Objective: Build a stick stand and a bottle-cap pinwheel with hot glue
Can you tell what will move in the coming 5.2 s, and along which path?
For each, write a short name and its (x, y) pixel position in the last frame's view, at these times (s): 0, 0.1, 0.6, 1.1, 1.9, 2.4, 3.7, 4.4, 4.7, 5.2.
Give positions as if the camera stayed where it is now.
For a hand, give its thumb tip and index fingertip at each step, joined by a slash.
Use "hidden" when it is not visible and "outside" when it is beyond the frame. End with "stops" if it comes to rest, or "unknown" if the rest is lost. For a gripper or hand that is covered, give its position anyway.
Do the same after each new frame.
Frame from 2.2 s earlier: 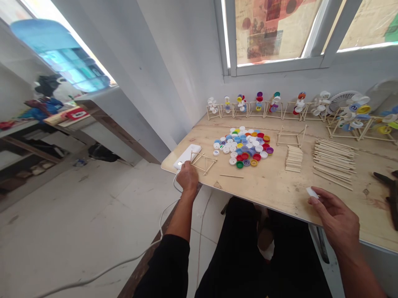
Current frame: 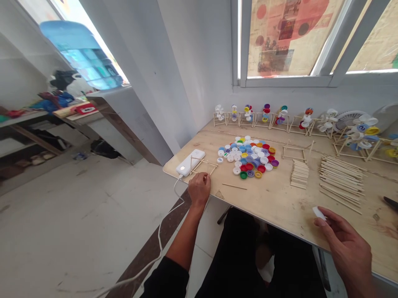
white bottle cap with center hole: (319, 214) (319, 213) (319, 214) (319, 213) (315, 213) (313, 212) (308, 211) (303, 210) stops
long wooden stick: (234, 186) (234, 186) (234, 186) (234, 186) (234, 186) (242, 188) (271, 184) (307, 175) hidden hidden
left hand: (207, 176)/(208, 176) (208, 176)/(207, 176) (207, 175)/(207, 176) (208, 176)/(207, 176) (222, 194)/(224, 188) (238, 190)/(239, 192) (275, 188)/(275, 188) (318, 187)/(316, 188) (348, 186)/(348, 187) (303, 210)/(303, 205)
right hand: (318, 217)/(321, 210) (317, 217)/(320, 209) (317, 217)/(320, 209) (318, 217)/(320, 210) (318, 220)/(316, 209) (320, 222)/(316, 211) (311, 222)/(310, 208) stops

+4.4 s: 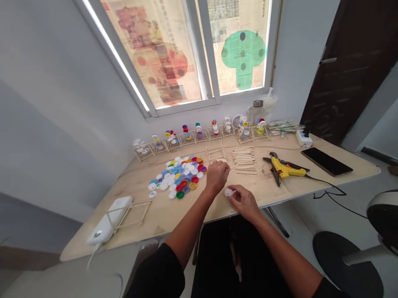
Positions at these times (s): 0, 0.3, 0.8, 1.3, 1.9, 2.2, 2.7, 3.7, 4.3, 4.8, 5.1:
white bottle cap with center hole: (229, 192) (229, 193) (229, 192) (230, 192) (228, 194) (228, 195) (195, 201) (189, 201) stops
white bottle cap: (172, 195) (172, 195) (172, 195) (172, 195) (172, 195) (172, 195) (172, 195) (168, 199) (165, 200) (170, 207) (171, 204)
left hand: (228, 170)/(228, 172) (244, 160)/(245, 160) (224, 193)/(224, 189) (226, 199)/(227, 192) (230, 200)/(230, 192) (229, 201)/(231, 195) (197, 205)/(196, 196) (165, 201)/(168, 193) (170, 203)/(167, 200) (177, 212)/(175, 207) (178, 210)/(177, 207)

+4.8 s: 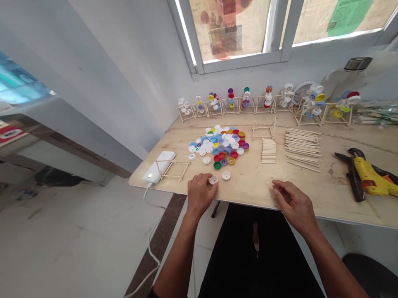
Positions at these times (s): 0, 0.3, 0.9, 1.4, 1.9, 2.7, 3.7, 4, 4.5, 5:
white bottle cap with center hole: (226, 175) (226, 175) (226, 175) (226, 175) (228, 175) (255, 157) (257, 157) (257, 156) (277, 145) (263, 152)
white bottle cap: (213, 180) (214, 177) (215, 174) (216, 166) (228, 162) stops
left hand: (215, 182)/(213, 177) (216, 181)/(214, 177) (216, 178)/(216, 172) (218, 173)/(216, 163) (229, 177)/(229, 173) (254, 151)/(254, 164) (246, 156)/(249, 147) (252, 151)/(254, 143) (246, 145)/(244, 137) (241, 142)/(242, 139)
right hand: (276, 191)/(272, 184) (276, 191)/(273, 184) (276, 191)/(272, 185) (276, 189)/(271, 184) (251, 175)/(246, 173) (256, 163)/(254, 154) (257, 162)/(257, 154) (257, 162)/(256, 154) (275, 152)/(279, 141) (263, 158)/(263, 148)

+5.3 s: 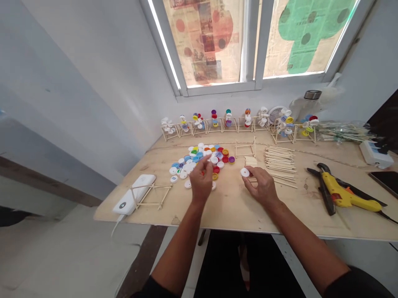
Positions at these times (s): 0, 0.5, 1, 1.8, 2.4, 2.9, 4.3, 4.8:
white bottle cap with center hole: (245, 172) (248, 170) (240, 177) (237, 181) (231, 182) (239, 187) stops
yellow hot glue gun: (342, 194) (342, 194) (342, 194) (342, 194) (342, 194) (342, 194) (365, 179) (268, 193)
left hand: (212, 163)/(211, 155) (196, 163)/(192, 151) (239, 183)/(240, 173) (237, 185)/(237, 178) (233, 185)/(233, 180) (240, 190)/(238, 186) (239, 193)/(237, 187) (240, 192)/(237, 189)
right hand: (245, 178)/(244, 170) (248, 176)/(247, 167) (241, 183)/(239, 175) (238, 184)/(240, 182) (236, 187)/(237, 184) (261, 178)/(256, 174) (350, 186)/(345, 182) (263, 202)/(260, 202)

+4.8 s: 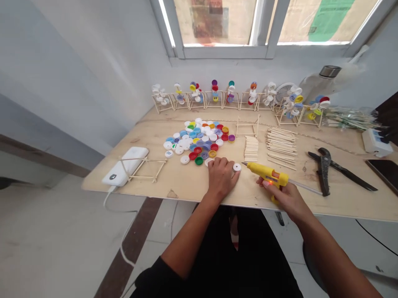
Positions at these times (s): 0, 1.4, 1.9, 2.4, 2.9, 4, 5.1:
white bottle cap with center hole: (237, 167) (237, 168) (236, 168) (236, 168) (236, 168) (251, 175) (251, 176)
yellow hot glue gun: (269, 174) (261, 174) (262, 174) (261, 174) (260, 174) (295, 171) (294, 171)
left hand: (238, 171)/(235, 168) (239, 172)/(234, 168) (239, 172)/(234, 169) (239, 172)/(234, 169) (239, 172)/(234, 169) (251, 178)/(248, 172) (242, 161)/(243, 162)
right hand: (263, 182)/(259, 181) (256, 180)/(254, 176) (256, 181)/(256, 177) (255, 180)/(255, 176) (255, 181)/(254, 176) (290, 175)/(280, 178) (288, 176)/(279, 176)

